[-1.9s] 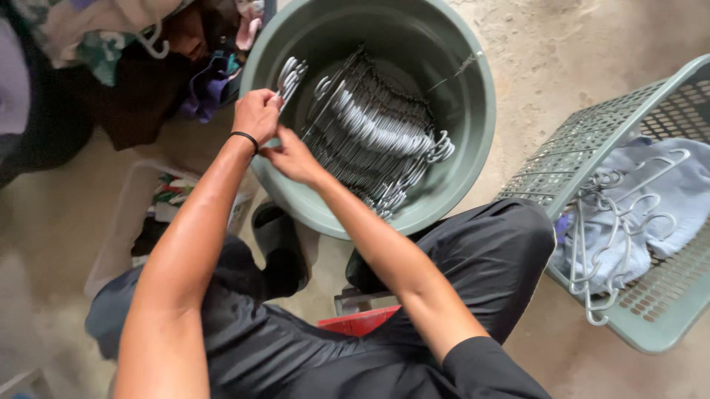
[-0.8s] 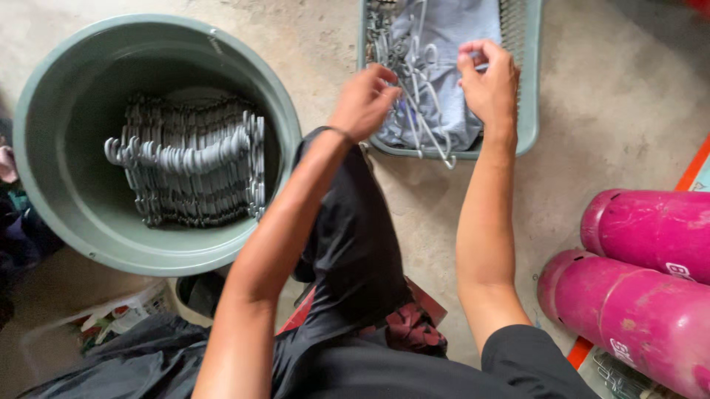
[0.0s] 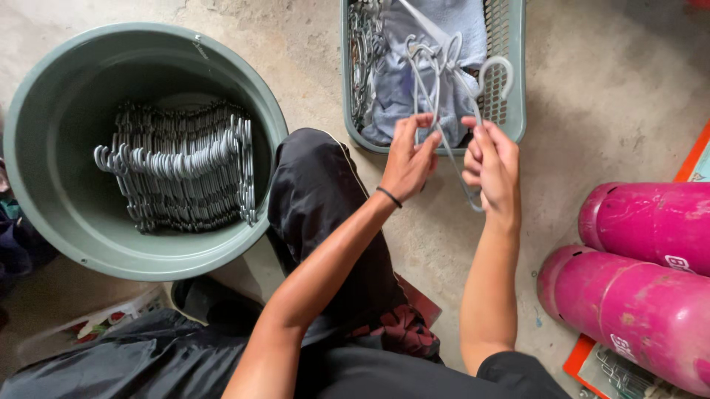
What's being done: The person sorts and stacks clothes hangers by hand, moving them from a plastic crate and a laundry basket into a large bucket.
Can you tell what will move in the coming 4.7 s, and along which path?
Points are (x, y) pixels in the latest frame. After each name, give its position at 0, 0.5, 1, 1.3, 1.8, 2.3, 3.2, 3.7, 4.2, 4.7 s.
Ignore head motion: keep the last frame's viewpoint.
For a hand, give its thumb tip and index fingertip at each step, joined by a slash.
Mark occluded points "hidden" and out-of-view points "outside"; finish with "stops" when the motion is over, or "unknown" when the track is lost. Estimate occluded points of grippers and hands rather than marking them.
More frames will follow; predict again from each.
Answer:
light gray plastic hanger: (468, 124) (480, 153) (460, 145) (465, 149) (470, 150) (464, 157) (487, 151) (449, 111) (449, 107) (443, 109)
gray plastic hanger: (430, 100) (445, 113) (434, 111) (430, 112) (431, 107) (438, 104) (397, 85) (383, 103) (402, 133) (393, 164)
left hand: (437, 134)/(432, 115) (423, 173)/(429, 155) (424, 134)/(430, 121) (424, 137)/(433, 128) (423, 137)/(431, 127) (421, 138)/(433, 124) (372, 106)/(373, 95) (370, 134)/(381, 135) (401, 176)/(405, 166) (382, 95)/(392, 89)
right hand: (478, 128)/(464, 124) (502, 174)/(488, 161) (477, 147)/(470, 135) (488, 151)/(478, 144) (497, 154)/(484, 150) (489, 159)/(479, 165) (501, 156)/(496, 162) (444, 85)/(459, 83) (418, 91)/(441, 84) (408, 98)/(429, 83)

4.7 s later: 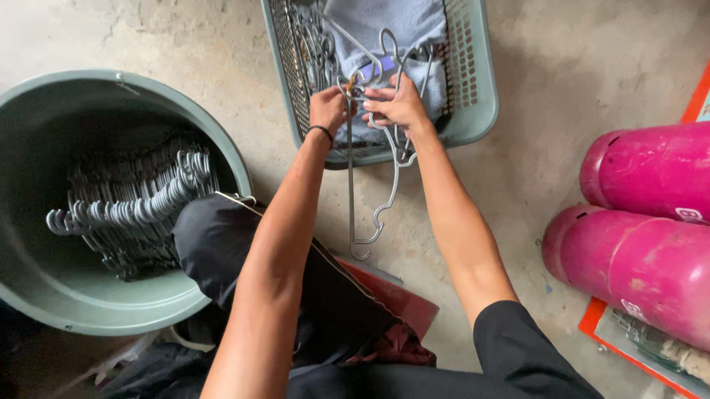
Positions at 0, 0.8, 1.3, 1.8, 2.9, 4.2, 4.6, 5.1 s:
light gray plastic hanger: (410, 105) (419, 89) (412, 87) (409, 81) (392, 123) (68, 331) (96, 295) (80, 313)
gray plastic hanger: (369, 172) (400, 150) (411, 145) (412, 150) (348, 180) (34, 340) (40, 344) (51, 363)
left hand: (344, 99)/(354, 90) (349, 98)/(355, 97) (350, 109)/(345, 106) (357, 116)/(359, 118) (266, 40)/(280, 82) (45, 341)/(34, 325) (36, 330)/(19, 325) (27, 325)/(31, 315)
right hand: (370, 101)/(391, 77) (384, 111)/(401, 88) (377, 117)/(381, 99) (374, 116)/(389, 100) (436, 140)/(419, 145) (100, 323)/(118, 323) (103, 314)/(114, 316) (115, 308)/(116, 310)

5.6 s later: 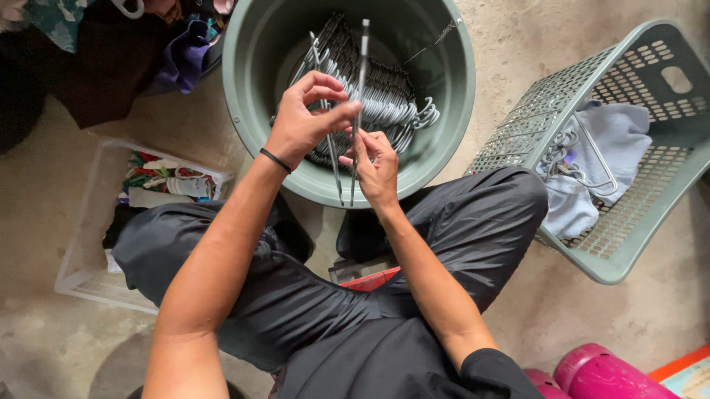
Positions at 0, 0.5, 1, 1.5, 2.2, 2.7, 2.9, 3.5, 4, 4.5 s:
light gray plastic hanger: (358, 113) (367, 130) (307, 135) (306, 82) (293, 86) (305, 48) stops
gray plastic hanger: (330, 122) (345, 130) (293, 134) (294, 89) (285, 86) (298, 44) stops
tangled bunch of gray hangers: hidden hidden hidden hidden hidden (565, 146) (565, 146) (565, 146) (610, 146) (610, 166)
left hand: (351, 99)/(343, 89) (357, 134)/(352, 109) (385, 158)/(377, 127) (308, 100)/(277, 98) (296, 152)/(283, 126) (432, 162)/(435, 155) (430, 184)/(439, 184) (570, 170)/(579, 166) (579, 164)/(569, 143) (593, 160)/(587, 138)
right hand: (354, 138)/(347, 127) (356, 146)/(378, 101) (315, 163)/(319, 152) (315, 49)/(308, 56) (297, 71)/(300, 61) (480, 127)/(473, 119) (626, 151)/(625, 148) (542, 131)/(565, 131) (665, 145)/(658, 150) (661, 204)/(670, 192)

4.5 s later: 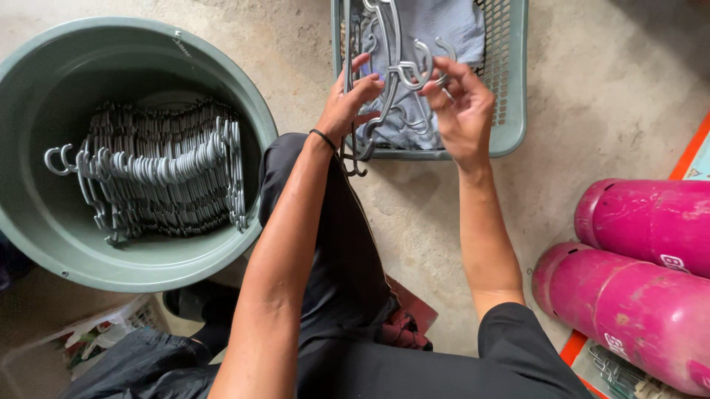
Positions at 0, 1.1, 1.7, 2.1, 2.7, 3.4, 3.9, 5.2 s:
tangled bunch of gray hangers: (379, 78) (355, 86) (381, 87) (378, 92) (379, 95) (394, 95) (369, 87) (363, 89)
pale gray plastic hanger: hidden (422, 98) (422, 98) (411, 110) (410, 106) (439, 102) (466, 97) (403, 116)
left hand: (375, 78)/(368, 55) (365, 70)/(368, 65) (368, 78)/(369, 78) (362, 89)/(350, 69) (373, 82)/(353, 61) (357, 70)/(358, 62) (358, 70)/(354, 50) (352, 74)/(354, 74)
right hand: (427, 86)/(432, 63) (496, 74)/(485, 71) (485, 76)/(480, 69) (451, 82)/(428, 71) (459, 77)/(452, 52) (499, 66)/(483, 52) (549, 62)/(534, 49) (441, 78)/(431, 63)

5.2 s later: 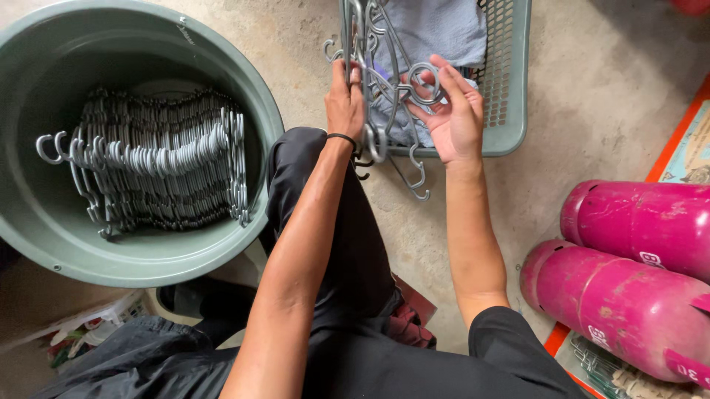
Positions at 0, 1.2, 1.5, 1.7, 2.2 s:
tangled bunch of gray hangers: (364, 83) (375, 92) (364, 92) (347, 98) (339, 98)
pale gray plastic hanger: (405, 111) (420, 120) (408, 131) (430, 138) (492, 111)
left hand: (353, 68)/(354, 68) (366, 72)/(366, 70) (367, 84)/(364, 71) (363, 70)/(372, 82) (348, 63)/(356, 81)
right hand: (444, 74)/(434, 59) (454, 88)/(449, 67) (386, 115)/(397, 81) (415, 93)/(424, 68) (462, 100)/(455, 72)

